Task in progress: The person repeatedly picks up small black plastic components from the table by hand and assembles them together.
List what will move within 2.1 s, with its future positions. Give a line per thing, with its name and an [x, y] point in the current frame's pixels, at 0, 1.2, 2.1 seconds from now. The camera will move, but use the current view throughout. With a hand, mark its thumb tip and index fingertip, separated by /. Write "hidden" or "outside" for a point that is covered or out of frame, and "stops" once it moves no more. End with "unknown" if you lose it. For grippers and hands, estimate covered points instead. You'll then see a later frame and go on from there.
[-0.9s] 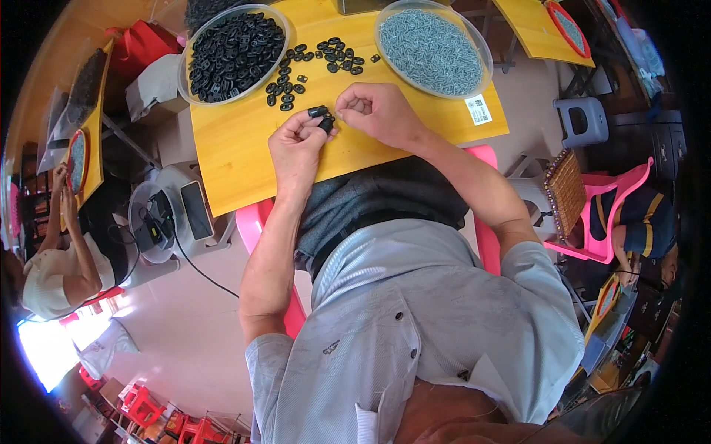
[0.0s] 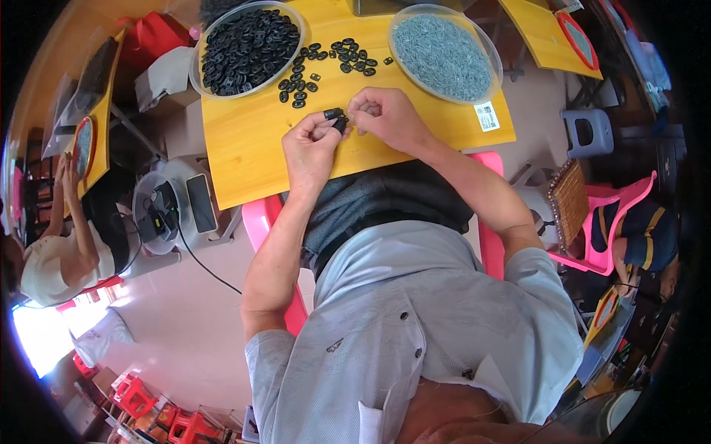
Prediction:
bunch of black oval plastic shells: [337, 118] [322, 113] [323, 114]
left hand: [336, 127]/[339, 117] [325, 118]/[325, 109] [326, 119]/[328, 110]
right hand: [352, 115]/[352, 115] [354, 100]/[349, 94] [344, 109]/[341, 102]

